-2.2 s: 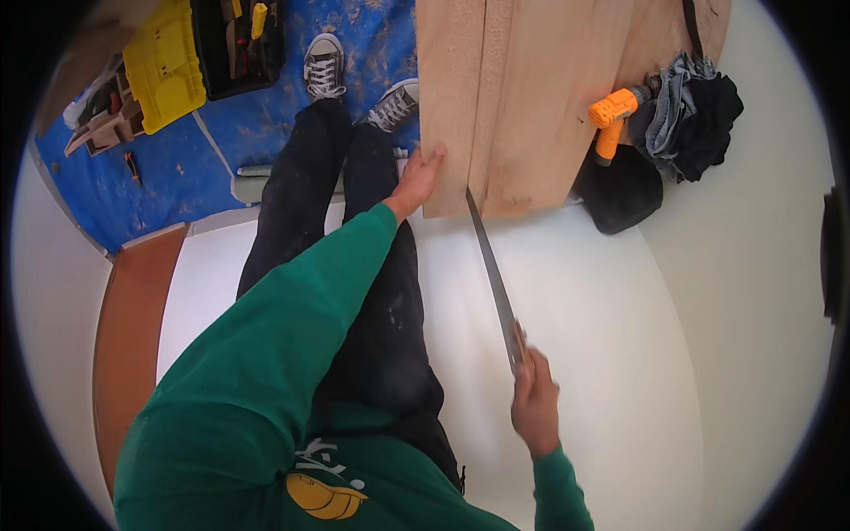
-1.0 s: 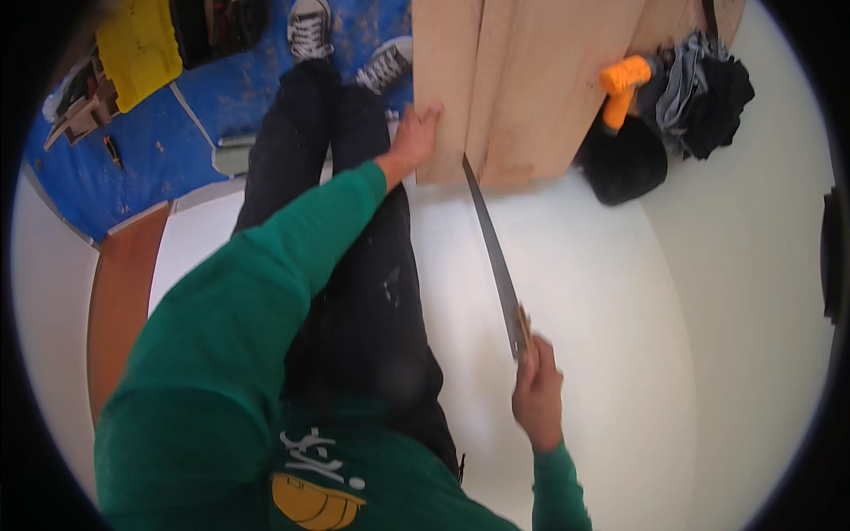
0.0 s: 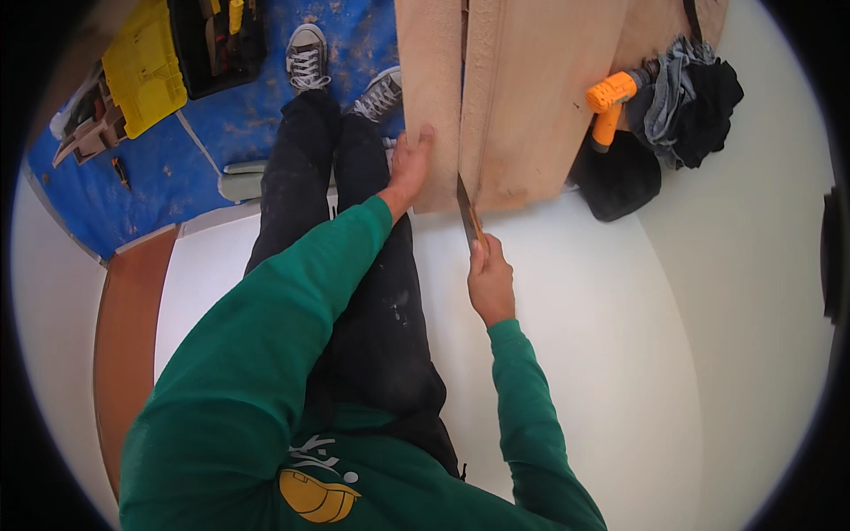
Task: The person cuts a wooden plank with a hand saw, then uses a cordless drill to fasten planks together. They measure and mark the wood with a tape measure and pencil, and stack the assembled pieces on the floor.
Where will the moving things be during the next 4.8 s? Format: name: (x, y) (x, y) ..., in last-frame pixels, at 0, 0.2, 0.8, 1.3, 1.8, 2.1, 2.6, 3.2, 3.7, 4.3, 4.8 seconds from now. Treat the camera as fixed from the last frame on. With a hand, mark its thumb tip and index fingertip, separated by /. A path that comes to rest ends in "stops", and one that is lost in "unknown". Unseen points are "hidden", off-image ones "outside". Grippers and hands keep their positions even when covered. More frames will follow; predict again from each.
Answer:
hand saw with wooden handle: (466, 210) (490, 290) (492, 286) (491, 293) (494, 295) (465, 214) (464, 214) (465, 213) (464, 215) (466, 222) (467, 224)
right hand: (476, 250)/(482, 241) (509, 352)/(515, 337) (513, 355)/(519, 341) (512, 372)/(521, 356) (515, 370)/(522, 357) (472, 245)/(480, 239) (471, 248)/(478, 242) (472, 241)/(479, 236) (473, 243)/(479, 239) (480, 256)/(487, 252) (477, 260)/(485, 255)

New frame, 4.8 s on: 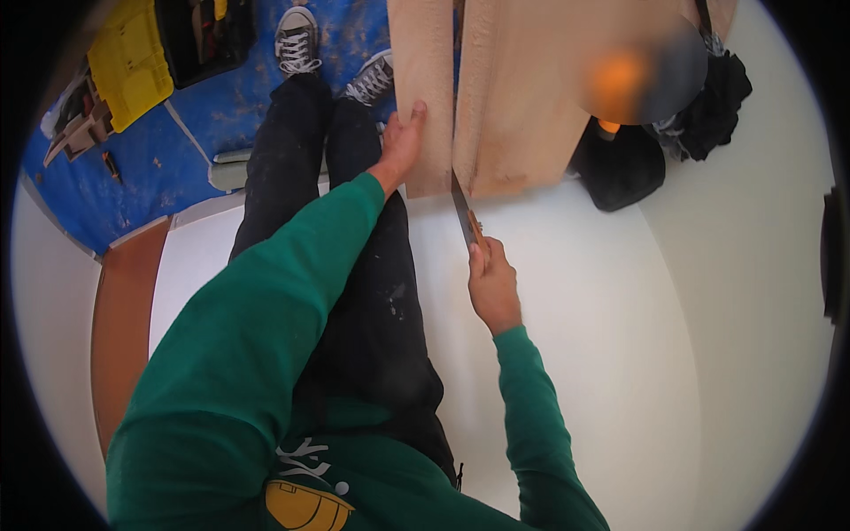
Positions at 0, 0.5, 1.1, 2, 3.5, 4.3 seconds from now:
hand saw with wooden handle: (464, 212) (463, 224) (488, 293) (676, 33) outside outside
long narrow plywood plank: (422, 77) (421, 83) (417, 41) outside hidden hidden
left hand: (423, 101)/(409, 110) (423, 101)/(409, 112) (425, 94)/(407, 97) (363, 129)/(371, 128) unknown
right hand: (474, 251)/(482, 245) (477, 263)/(485, 257) (491, 356)/(504, 341) (576, 176)/(622, 145) unknown

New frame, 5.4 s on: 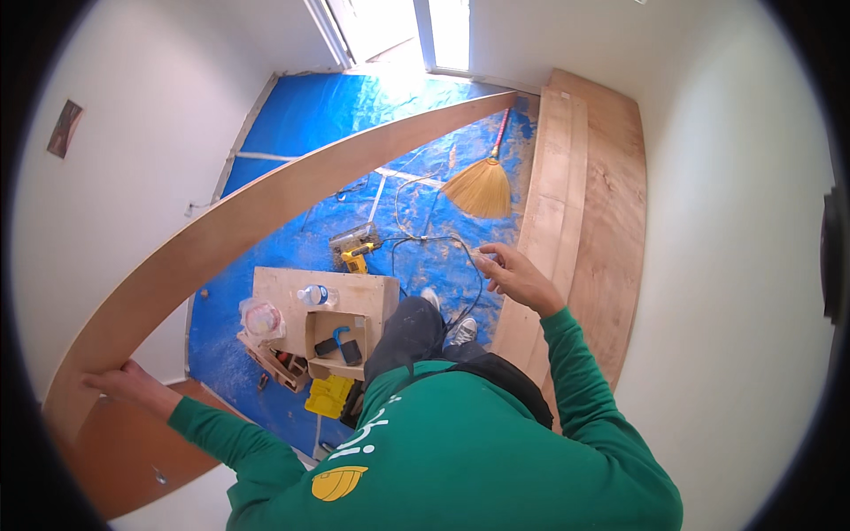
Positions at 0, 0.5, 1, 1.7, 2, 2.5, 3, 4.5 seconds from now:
long narrow plywood plank: (292, 186) (256, 217) (248, 212) (259, 211) (253, 216) (213, 195) (216, 230) (267, 209)
right hand: (478, 261)/(482, 255) (444, 142)/(446, 100) (415, 95)/(401, 90) (362, 132)/(364, 132) (332, 134)/(339, 132) (246, 150)/(248, 149) (237, 184)/(241, 179) (277, 170)/(280, 166)

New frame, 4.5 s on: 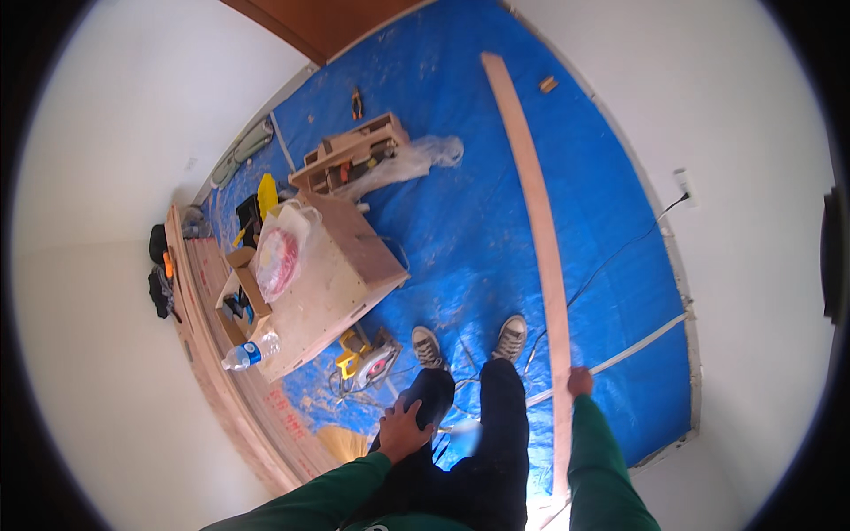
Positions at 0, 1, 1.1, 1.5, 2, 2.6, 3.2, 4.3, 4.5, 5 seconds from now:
long narrow plywood plank: (554, 299) (462, 159) stops
left hand: (432, 428)/(418, 403) (362, 394)/(369, 392) (376, 399)/(382, 396) (391, 371)/(395, 362) (384, 390)/(386, 380) (516, 493)/(514, 483) (472, 504)/(479, 493) (387, 529)/(391, 521) outside/(407, 524) (450, 514)/(458, 505)
right hand: (571, 366)/(572, 373) (580, 334)/(576, 336) (599, 323)/(595, 319) (622, 314)/(619, 305) (586, 340)/(587, 328) (622, 233)/(623, 232) (538, 275)/(543, 272) (420, 433)/(436, 422) (424, 407)/(428, 395) (388, 406)/(398, 398)

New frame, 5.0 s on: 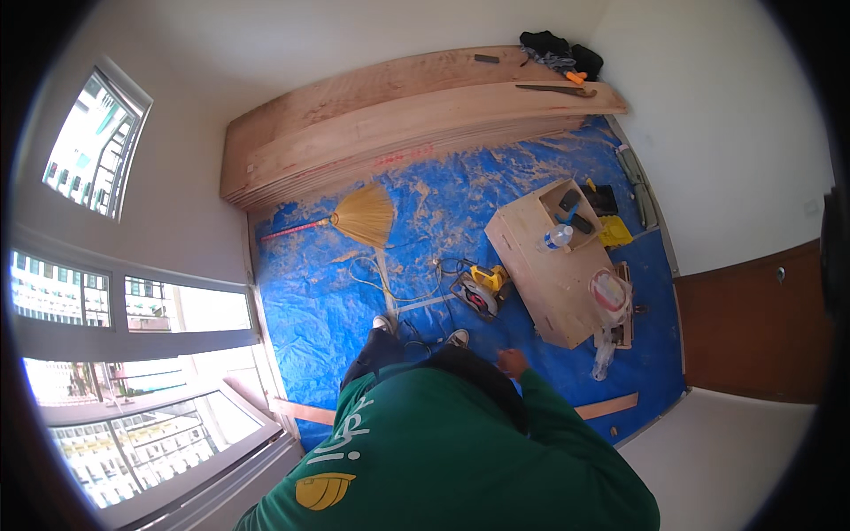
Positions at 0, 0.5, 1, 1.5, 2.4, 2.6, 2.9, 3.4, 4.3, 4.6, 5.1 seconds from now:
left hand: (358, 377)/(358, 377) (357, 352)/(357, 349) (299, 266)/(303, 268) (318, 288)/(322, 292) (350, 222)/(353, 226) (364, 205)/(365, 209) (373, 125)/(374, 130) (394, 126)/(394, 130) (468, 104)/(469, 109) (456, 97)/(455, 103) (467, 81)/(464, 87)
right hand: (498, 351)/(497, 354) (512, 337)/(512, 336) (458, 326)/(461, 332) (451, 292)/(456, 298) (500, 208)/(499, 213) (482, 235)/(488, 237) (492, 209)/(493, 218) (490, 214)/(490, 223) (491, 201)/(492, 207) (466, 200)/(465, 206) (473, 196)/(473, 202)

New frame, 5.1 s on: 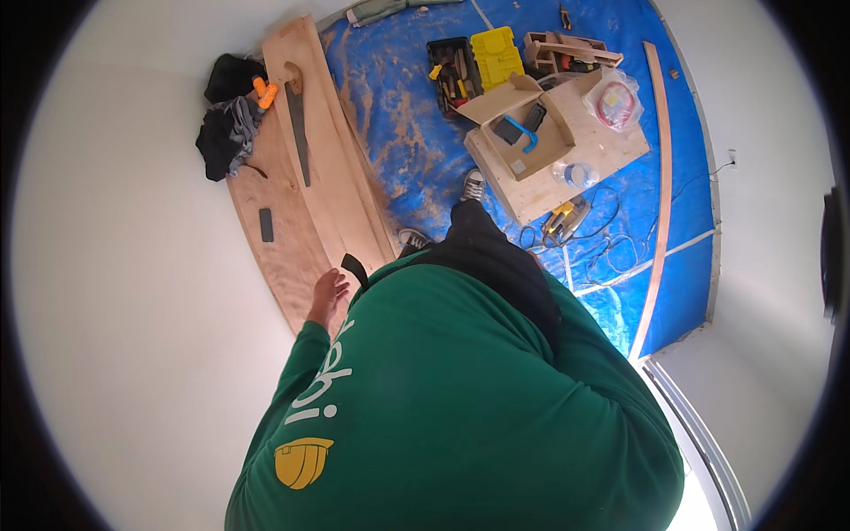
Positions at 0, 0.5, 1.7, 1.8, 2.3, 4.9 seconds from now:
left hand: (337, 271)/(340, 268) (363, 242)/(364, 254) (389, 279)/(395, 276) (389, 276)/(396, 273) (385, 260)/(392, 257) (356, 128)/(367, 128)
right hand: (505, 256)/(510, 254) (521, 209)/(519, 218) (533, 186)/(534, 193) (535, 195)/(537, 199) (525, 222)/(526, 218) (272, 73)/(260, 86)

